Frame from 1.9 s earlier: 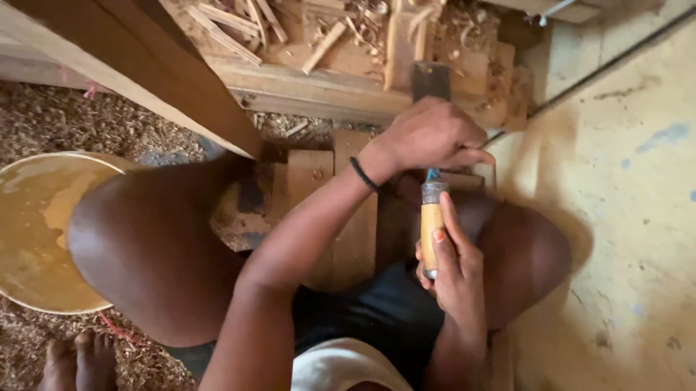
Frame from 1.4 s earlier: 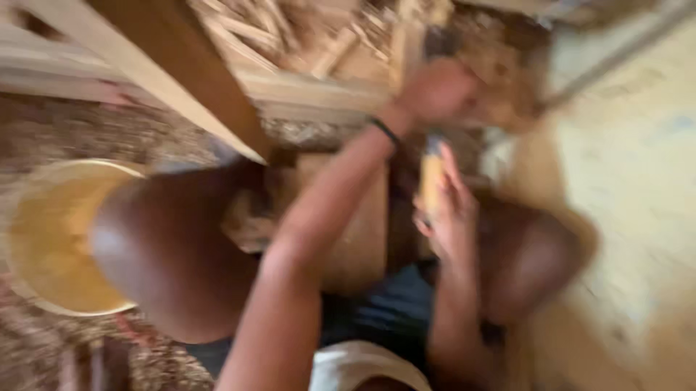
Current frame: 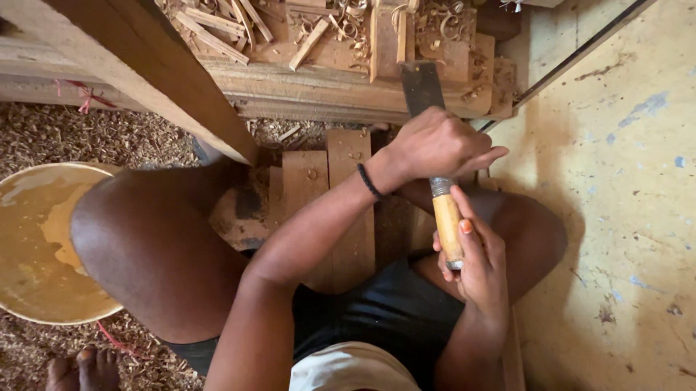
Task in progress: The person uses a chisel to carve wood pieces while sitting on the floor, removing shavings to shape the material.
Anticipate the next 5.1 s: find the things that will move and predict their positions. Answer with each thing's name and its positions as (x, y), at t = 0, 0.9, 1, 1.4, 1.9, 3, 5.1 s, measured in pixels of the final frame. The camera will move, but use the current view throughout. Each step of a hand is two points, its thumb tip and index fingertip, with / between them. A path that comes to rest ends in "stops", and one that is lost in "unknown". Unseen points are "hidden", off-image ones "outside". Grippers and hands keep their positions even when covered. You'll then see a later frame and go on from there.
wide chisel with wooden handle: (437, 168) (447, 167) (449, 166) (464, 168) (460, 162) (452, 118) (452, 118)
left hand: (501, 154)/(464, 155) (515, 147)/(478, 143) (517, 144)/(481, 142) (529, 145)/(496, 144) (525, 141)/(492, 141) (519, 98)/(507, 86) unknown
right hand: (466, 220)/(452, 191) (465, 223)/(459, 190) (468, 222)/(460, 189) (486, 225)/(475, 193) (471, 230)/(464, 194) (473, 167)/(462, 142) (446, 174)/(455, 153)

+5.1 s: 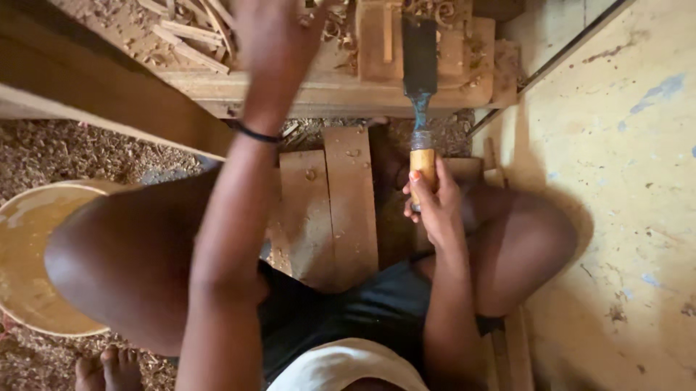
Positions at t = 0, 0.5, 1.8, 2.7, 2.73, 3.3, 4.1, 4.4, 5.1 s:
wide chisel with wooden handle: (421, 115) (421, 114) (425, 122) (433, 130) (436, 131) (442, 171) (438, 164) (435, 165) (419, 165)
right hand: (415, 172)/(427, 150) (418, 174)/(424, 152) (431, 181)/(429, 162) (443, 187)/(456, 154) (447, 189)/(459, 156) (471, 233)/(467, 199) (474, 226)/(463, 195) (471, 224)/(461, 194) (439, 224)/(439, 191)

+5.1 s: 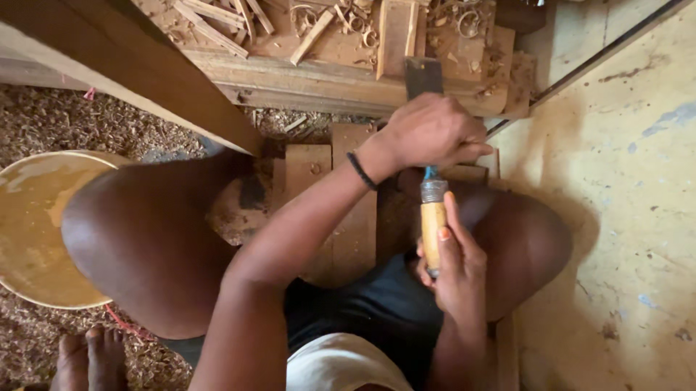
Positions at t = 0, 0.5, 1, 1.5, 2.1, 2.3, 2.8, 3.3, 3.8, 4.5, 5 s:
wide chisel with wooden handle: (431, 168) (426, 158) (426, 148) (409, 120) (449, 145) (453, 147) (433, 144) (434, 152) (451, 172) (430, 161) (425, 128)
thin wood strip: (412, 29) (412, 29) (412, 29) (403, 22) (393, 15) (390, 12) (400, 14) (403, 24) (410, 29) stops
left hand: (488, 152)/(462, 146) (478, 141)/(452, 135) (482, 135)/(454, 122) (449, 108)/(438, 103) (407, 20)/outside (388, 21)/outside (403, 22)/(376, 28) (412, 36)/(386, 41) (436, 64)/(403, 18) (491, 161)/(450, 154) (479, 120)/(455, 112)
right hand: (445, 229)/(447, 196) (436, 220)/(439, 188) (431, 205)/(438, 170) (413, 182)/(422, 149) (457, 201)/(462, 172) (456, 199)/(465, 172) (438, 196)/(446, 166) (439, 206)/(447, 178) (464, 234)/(467, 203) (446, 217)/(447, 187) (432, 183)/(438, 152)

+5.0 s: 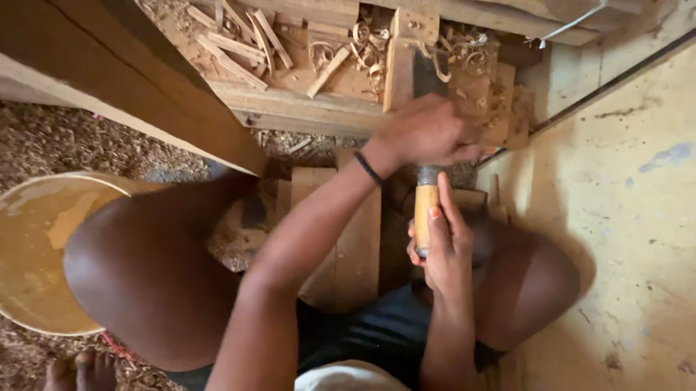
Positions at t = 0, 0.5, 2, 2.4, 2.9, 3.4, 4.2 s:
wide chisel with wooden handle: (428, 155) (459, 147) (429, 147) (445, 146) (446, 163) (439, 160) (472, 194)
left hand: (480, 150)/(457, 141) (528, 149)/(495, 138) (486, 128)/(470, 125) (481, 131)/(473, 117) (425, 105)/(420, 68) (424, 105)/(421, 77) (500, 201)/(517, 125)
right hand: (435, 209)/(440, 178) (479, 211)/(475, 168) (433, 205)/(439, 171) (466, 193)/(463, 164) (454, 217)/(466, 186) (430, 218)/(451, 185) (492, 257)/(487, 223)

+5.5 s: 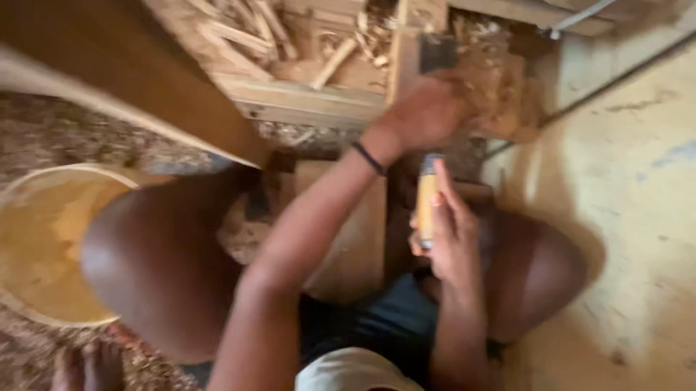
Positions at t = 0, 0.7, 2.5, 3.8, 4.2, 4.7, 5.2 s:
wide chisel with wooden handle: (434, 143) (494, 157) (458, 142) stops
left hand: (476, 122)/(475, 115) (434, 90)/(401, 39) unknown
right hand: (439, 200)/(440, 167) (482, 205)/(503, 175) (431, 195)/(465, 165) (433, 190)/(440, 184) stops

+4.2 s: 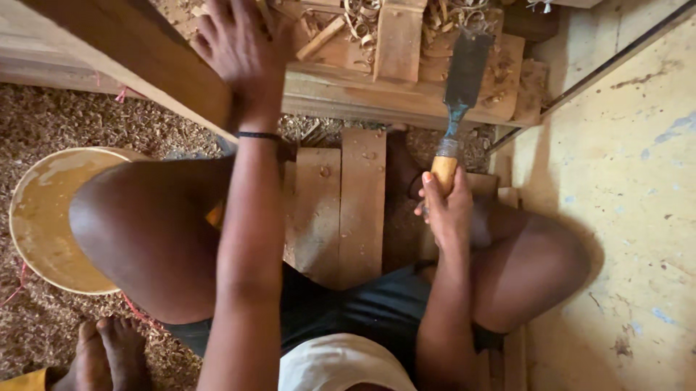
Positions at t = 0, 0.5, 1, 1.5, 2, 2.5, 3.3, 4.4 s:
wide chisel with wooden handle: (452, 126) (451, 127) (453, 127) (450, 130) (449, 130) (448, 131) (457, 125) (430, 182)
left hand: (290, 18)/outside (271, 13)/outside (274, 8)/outside (389, 43)/(372, 47) (395, 16)/(365, 32) (396, 33)/(379, 46) (368, 12)/(362, 10) (482, 184)/(454, 171)
right hand: (425, 174)/(435, 172) (424, 173)/(433, 173) (426, 175)/(436, 172) (425, 177)/(434, 175) (422, 178)/(436, 170) (420, 178)/(433, 170) (454, 185)/(450, 171) (448, 247)/(446, 207)

